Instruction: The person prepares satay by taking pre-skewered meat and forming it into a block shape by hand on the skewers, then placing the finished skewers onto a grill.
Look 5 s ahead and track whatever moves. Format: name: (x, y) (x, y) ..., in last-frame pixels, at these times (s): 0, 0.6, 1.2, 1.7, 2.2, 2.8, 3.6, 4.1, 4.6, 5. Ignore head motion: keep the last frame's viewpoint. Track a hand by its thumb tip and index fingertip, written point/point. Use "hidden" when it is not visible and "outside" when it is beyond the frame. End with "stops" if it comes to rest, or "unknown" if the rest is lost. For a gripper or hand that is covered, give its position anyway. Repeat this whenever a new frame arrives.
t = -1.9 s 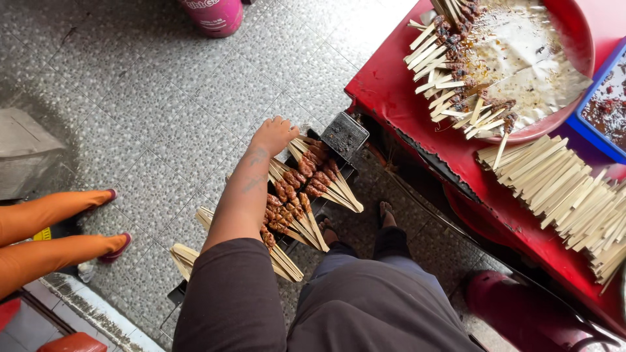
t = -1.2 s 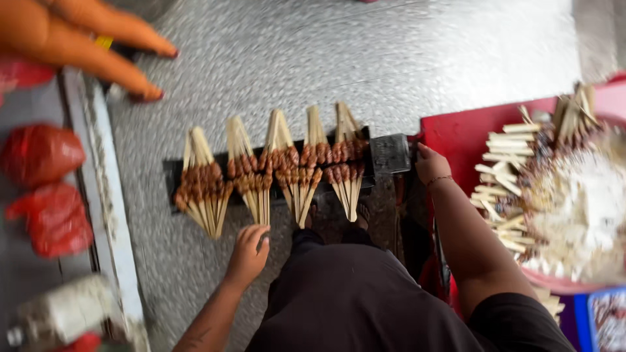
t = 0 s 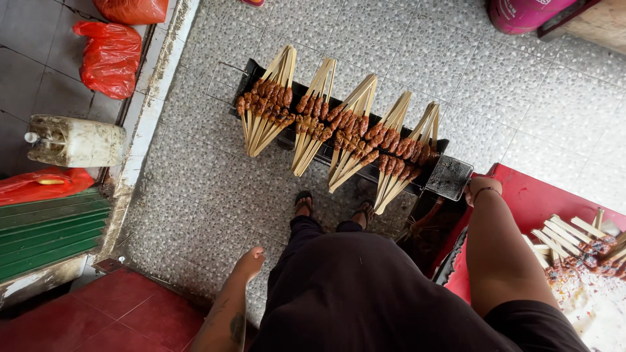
left hand: (268, 259)/(265, 254) (264, 258)/(262, 252) (276, 236)/(274, 230) (270, 243)/(269, 239) (282, 146)/(304, 139) (253, 151)/(240, 145) (266, 147)/(279, 145) (254, 145)/(239, 131) (268, 154)/(278, 151) (266, 150)/(276, 148)
right hand: (475, 186)/(469, 189) (467, 209)/(469, 207) (470, 190)/(477, 188) (469, 192)/(475, 190) (472, 196)/(474, 192) (415, 274)/(418, 268) (360, 309)/(362, 308) (383, 331)/(381, 328) (375, 322)/(376, 323) (364, 321)/(364, 319)

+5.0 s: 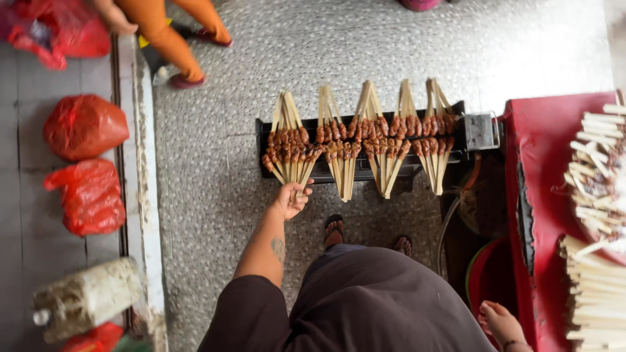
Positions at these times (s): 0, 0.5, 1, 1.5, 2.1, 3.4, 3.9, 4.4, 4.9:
left hand: (306, 192)/(313, 187) (315, 227)/(318, 223) (398, 238)/(398, 232) (614, 309)/(618, 293) (603, 290)/(605, 277) outside outside outside outside
right hand: (481, 305)/(478, 304) (466, 334)/(462, 333) outside outside outside outside outside outside outside

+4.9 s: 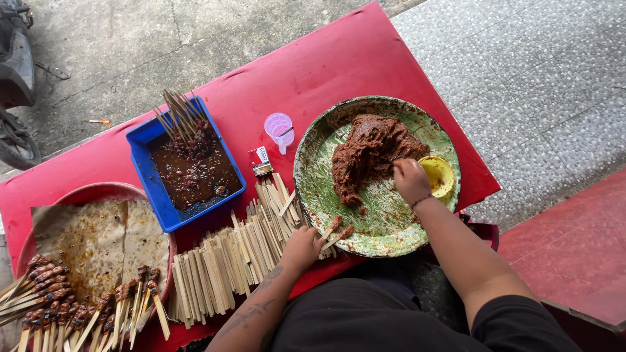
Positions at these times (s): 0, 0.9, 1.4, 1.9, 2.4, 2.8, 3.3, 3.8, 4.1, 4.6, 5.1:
flat bamboo satay stick: hidden hidden (213, 279) (333, 248) (346, 254) (338, 240) (344, 250) (352, 230) (338, 211) (327, 225) (325, 229)
left hand: (325, 244)/(319, 238) (221, 286)/(201, 267) (213, 283)/(203, 274) (323, 279)/(330, 273) (347, 272)/(342, 285) (333, 252)/(340, 276) (337, 261)/(326, 285) (345, 248)/(350, 259) (332, 238)/(334, 236) (320, 237)/(315, 243) (256, 271)/(237, 273)
right hand: (390, 171)/(391, 167) (372, 152)/(382, 155) (376, 145)/(377, 146) (353, 179)/(349, 202) (375, 203)/(367, 236) (386, 200)/(354, 224) (393, 207)/(356, 238) (388, 189)/(367, 203) (386, 186)/(398, 182) (391, 161)/(392, 155) (417, 151)/(405, 148)

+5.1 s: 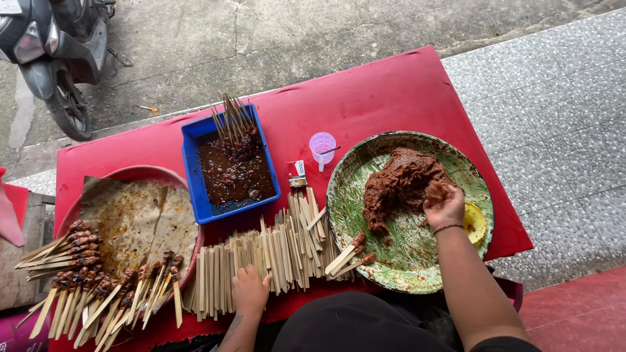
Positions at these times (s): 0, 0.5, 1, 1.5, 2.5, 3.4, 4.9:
flat bamboo satay stick: hidden hidden (253, 252) (348, 254) (363, 261) (345, 240) (342, 244)
left hand: (272, 279)/(254, 278) (271, 280)/(259, 266) (253, 276)/(256, 272) (340, 275)/(340, 278) (361, 273)/(362, 286) (338, 258)/(341, 259) (250, 274)/(247, 266)
right hand: (452, 193)/(439, 188) (440, 216)/(437, 227) (408, 224)/(403, 219) (371, 203)/(364, 226) (403, 207)/(363, 231) (406, 213)/(411, 201) (438, 206)/(438, 220)

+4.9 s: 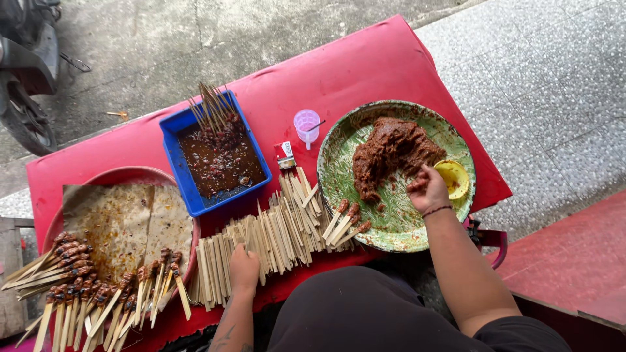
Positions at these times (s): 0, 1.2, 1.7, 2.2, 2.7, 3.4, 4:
flat bamboo satay stick: (246, 241) (370, 223) (372, 229) (380, 220) (340, 196) (332, 210) (332, 210)
left hand: (251, 259)/(247, 252) (372, 236)/(374, 258) (373, 240)/(363, 266) (379, 235)/(378, 253) (337, 213)/(337, 219) (281, 231)/(277, 236) (255, 262)/(242, 248)
right hand: (424, 169)/(425, 182) (398, 169)/(386, 196) (399, 172)/(390, 209) (420, 174)/(390, 191) (419, 210)/(417, 212) (371, 203)/(367, 196) (406, 186)/(412, 192)

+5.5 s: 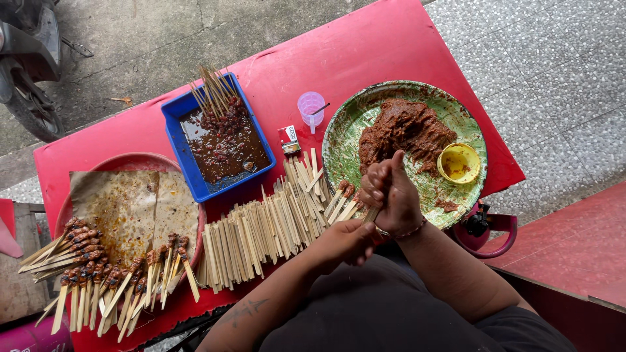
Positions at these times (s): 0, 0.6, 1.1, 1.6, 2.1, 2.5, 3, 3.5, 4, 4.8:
flat bamboo satay stick: (372, 213) (369, 209) (382, 212) (384, 203) (384, 194) (343, 186) (333, 189) stops
left hand: (375, 227)/(377, 245) (374, 219)/(374, 237) (388, 231)/(378, 243) (384, 218)/(384, 238) (375, 214)/(379, 222) (341, 208)/(340, 206) (331, 202)/(328, 197) (265, 241)/(251, 237) (258, 246)/(246, 230) (252, 236)/(239, 228)
right hand: (403, 157)/(384, 183) (408, 153)/(391, 189) (429, 162)/(383, 170) (408, 161)/(402, 181) (415, 163)/(383, 171) (420, 208)/(422, 210) (385, 188)/(383, 186) (387, 196)/(385, 192) (416, 184)/(417, 184) (424, 176)/(420, 177)

